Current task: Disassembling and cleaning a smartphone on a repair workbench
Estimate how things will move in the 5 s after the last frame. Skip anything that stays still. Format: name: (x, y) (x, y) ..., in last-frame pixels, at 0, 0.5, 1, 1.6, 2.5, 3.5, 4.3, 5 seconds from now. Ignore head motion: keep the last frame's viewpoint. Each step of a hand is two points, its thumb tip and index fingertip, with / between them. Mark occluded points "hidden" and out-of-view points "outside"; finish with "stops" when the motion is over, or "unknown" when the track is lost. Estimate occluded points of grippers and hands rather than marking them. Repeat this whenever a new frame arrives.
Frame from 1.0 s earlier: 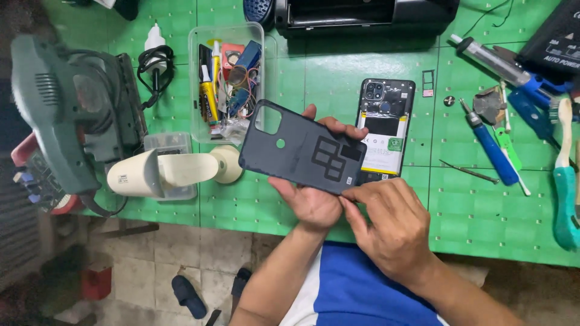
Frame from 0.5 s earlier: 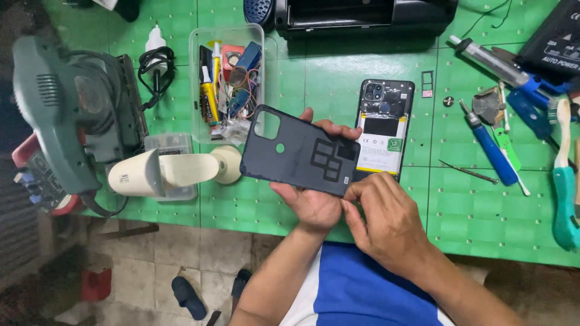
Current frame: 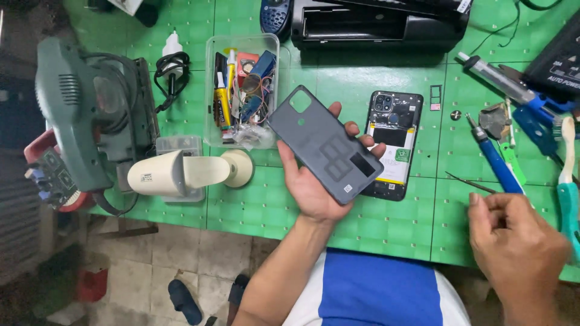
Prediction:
left hand: (279, 142)/(337, 108) (280, 143)/(336, 107) (280, 156)/(328, 110) (284, 161)/(332, 115) (283, 145)/(346, 112) (290, 140)/(353, 116) (291, 141)/(351, 115) (288, 145)/(347, 116)
right hand: (476, 199)/(492, 208) (333, 205)/(346, 193) (337, 194)/(349, 195) (340, 209)/(352, 206) (368, 198)/(388, 179) (322, 253)/(323, 192) (335, 206)/(337, 198) (341, 210)/(344, 205)

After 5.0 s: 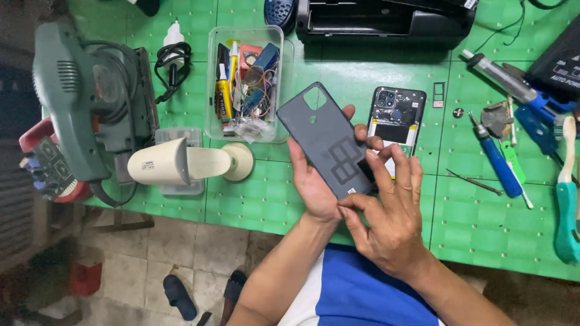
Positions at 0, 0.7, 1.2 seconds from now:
dark gray phone back cover: (326, 142) (330, 140) (341, 141)
left hand: (291, 139)/(351, 111) (296, 138)/(361, 111) (313, 139)/(363, 116)
right hand: (343, 204)/(346, 200) (329, 190)/(316, 168) (339, 177)/(320, 144)

